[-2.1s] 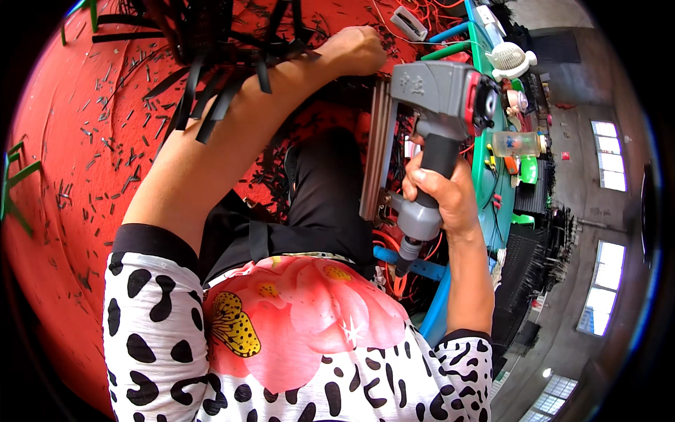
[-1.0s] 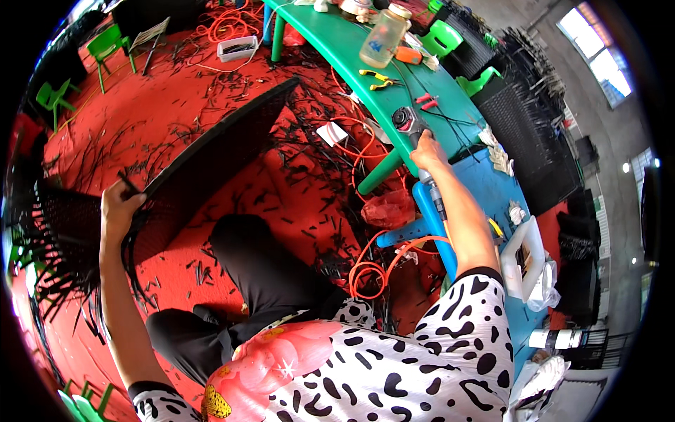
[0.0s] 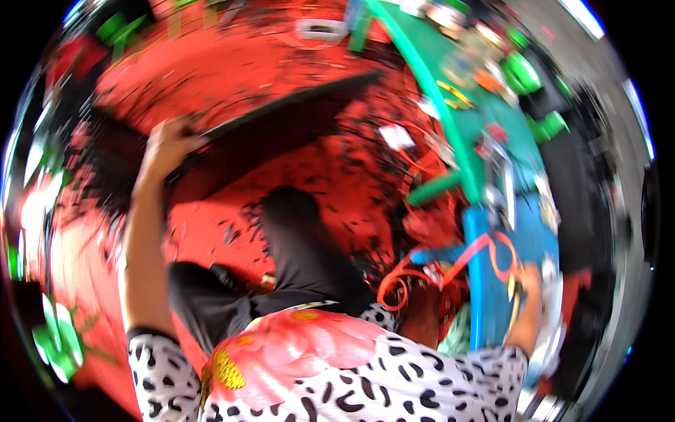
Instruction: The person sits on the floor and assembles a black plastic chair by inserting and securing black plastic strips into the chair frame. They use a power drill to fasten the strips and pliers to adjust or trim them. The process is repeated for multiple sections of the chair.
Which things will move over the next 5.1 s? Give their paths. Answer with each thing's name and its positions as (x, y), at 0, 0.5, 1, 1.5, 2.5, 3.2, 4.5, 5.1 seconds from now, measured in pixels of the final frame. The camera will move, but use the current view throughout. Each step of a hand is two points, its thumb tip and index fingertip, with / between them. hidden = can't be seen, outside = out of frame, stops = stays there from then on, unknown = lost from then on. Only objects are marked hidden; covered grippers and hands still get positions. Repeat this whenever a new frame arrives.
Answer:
black woven chair frame: (221, 148) (179, 171) (158, 181) (158, 186) (177, 171) (180, 170) (186, 166) (213, 148)
yellow-handled cutting pliers: (513, 285) (500, 159) (214, 129) (212, 131) hidden (513, 258) stops
left hand: (197, 143)/(186, 138) (203, 127)/(195, 131) (202, 126)/(191, 130) (203, 125)/(192, 129) (194, 118)/(189, 127) (197, 124)/(193, 129) (209, 127)/(200, 130) (252, 196)/(244, 195)
right hand: (512, 271)/(523, 262) (512, 156)/(512, 144) (248, 131)/(249, 104) (244, 129)/(237, 106) (521, 217)/(533, 227) (502, 189)/(511, 178) (265, 126)/(265, 103) (267, 111)/(262, 91)

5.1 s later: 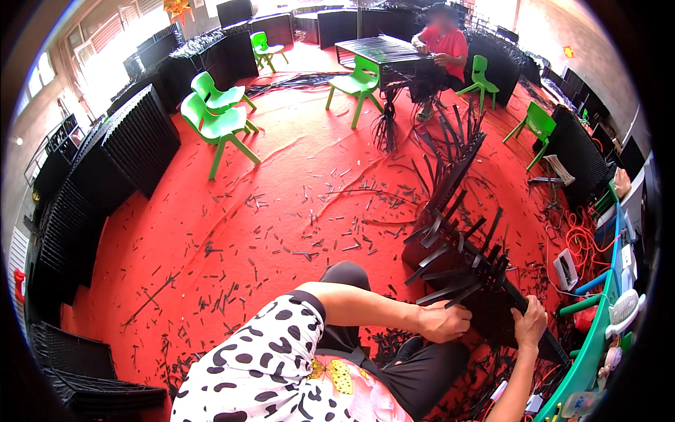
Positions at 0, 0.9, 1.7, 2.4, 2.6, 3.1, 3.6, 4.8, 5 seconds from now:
black woven chair frame: (475, 280) (463, 266) (484, 302) (475, 299) (470, 288) (460, 284) (459, 284) (470, 291) (472, 289)
left hand: (458, 338)/(456, 331) (500, 311)/(504, 302) (497, 260)/(505, 255) (489, 269)/(495, 262) (494, 283)/(504, 274) (496, 285)/(502, 274) (497, 284)/(501, 273) (482, 293)/(492, 289) (485, 288)/(494, 284)

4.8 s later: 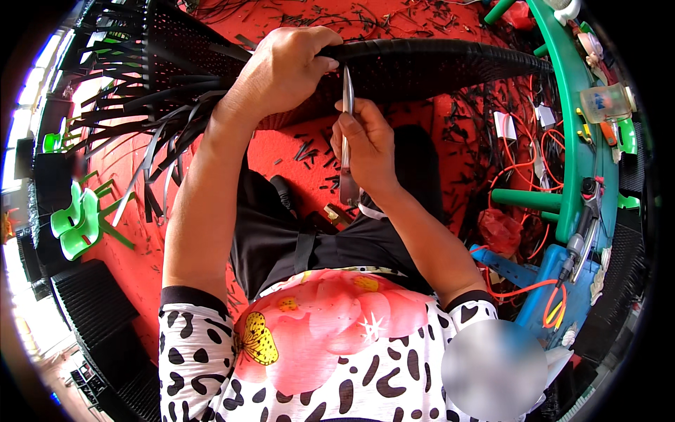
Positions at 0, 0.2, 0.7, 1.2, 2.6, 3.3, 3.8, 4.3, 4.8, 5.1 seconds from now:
black woven chair frame: (306, 74) (309, 70) (304, 69) (301, 77) (293, 98) (300, 101) (300, 100) (303, 98) (312, 95) (316, 92)
flat metal weaving needle: (347, 135) (336, 119) (378, 74) (340, 123) (353, 148) (349, 170) (354, 159) (366, 164) (363, 154) (368, 152)
left hand: (325, 60)/(333, 43) (321, 52)/(329, 36) (318, 51)/(327, 37) (323, 60)/(331, 44) (332, 87)/(340, 65) (329, 100)/(339, 67) (326, 95)/(338, 63) (340, 86)/(344, 60) (338, 83)/(342, 56) (346, 82)/(341, 57)
right hand: (340, 116)/(333, 109) (329, 105)/(325, 99) (371, 66)/(369, 60) (327, 109)/(329, 88) (342, 133)/(345, 126) (355, 130)/(344, 129) (349, 132)/(334, 135) (370, 131)/(358, 132) (360, 119)/(351, 123) (365, 116)/(357, 121)

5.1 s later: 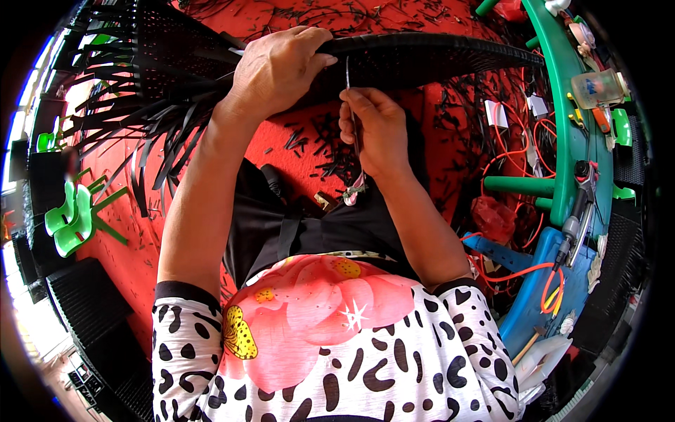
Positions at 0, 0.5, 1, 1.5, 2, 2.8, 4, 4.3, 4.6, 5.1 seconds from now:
black woven chair frame: (301, 69) (304, 67) (311, 66) (315, 71) (312, 65) (320, 65) (263, 63) (252, 87) (248, 100) (248, 105)
flat metal weaving needle: (353, 127) (374, 119) (372, 123) (397, 137) (532, 188) (509, 208) hidden hidden hidden hidden
left hand: (330, 58)/(325, 35) (349, 57)/(328, 38) (374, 54)/(332, 48) (372, 52)/(331, 47) (366, 47)/(330, 42) (386, 39)/(347, 51) (373, 181)/(371, 170) (345, 175)/(342, 167) (353, 155)/(354, 141) (333, 105)/(327, 78)
right hand: (350, 91)/(341, 97) (377, 83)/(369, 87) (376, 90)/(368, 93) (402, 108)/(393, 109) (536, 169)/(531, 166) (510, 194)/(509, 193) (472, 100)/(486, 65) (311, 71)/(308, 39) (323, 53)/(326, 56) (345, 52)/(349, 59)

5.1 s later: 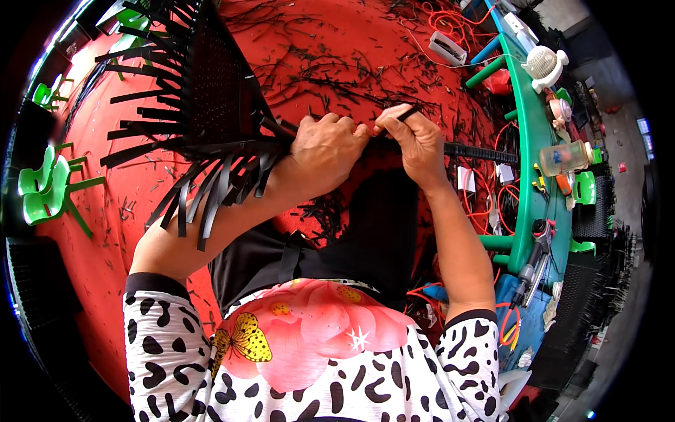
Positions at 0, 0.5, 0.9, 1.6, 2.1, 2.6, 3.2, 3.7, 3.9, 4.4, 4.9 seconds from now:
black woven chair frame: (290, 137) (276, 144) (266, 159) (283, 158) (280, 153) (278, 145) (282, 149) (287, 148) (291, 147) (301, 146) (301, 152)
left hand: (355, 156)/(356, 133) (348, 158)/(346, 146) (353, 178)/(351, 164) (351, 169)/(352, 157) (354, 195)/(353, 186) (348, 202)/(354, 184) (343, 200)/(349, 184) (332, 194)/(344, 180) (331, 196)/(343, 181) (329, 194)/(342, 181) (334, 182)/(350, 164)
right hand: (384, 119)/(383, 124) (390, 138)/(374, 154) (397, 150)/(385, 177) (348, 91)/(367, 111) (347, 126)/(362, 133) (338, 140)/(354, 146) (332, 144)/(348, 151) (356, 139)/(367, 148) (366, 191)/(380, 178) (358, 199)/(360, 177) (369, 188)/(376, 165)

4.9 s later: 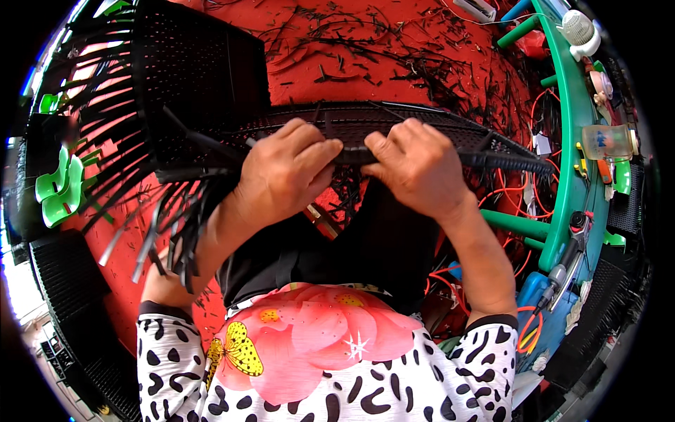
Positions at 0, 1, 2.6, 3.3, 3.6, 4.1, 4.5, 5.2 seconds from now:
black woven chair frame: (274, 132) (277, 85) (267, 82) (261, 92) (253, 112) (259, 88) (309, 59) (339, 50)
left hand: (320, 164)/(336, 141) (325, 83)/(334, 59) (318, 77)/(340, 48) (328, 82)/(335, 59) (329, 98)/(325, 75) (326, 86)/(322, 62) (323, 46)/(326, 25) (345, 32)/(343, 16)
right hand: (369, 169)/(375, 140) (346, 80)/(330, 68) (343, 30)/(333, 32) (359, 68)/(364, 75) (351, 65)/(358, 79) (322, 27)/(334, 30) outside (556, 245)/(560, 255)

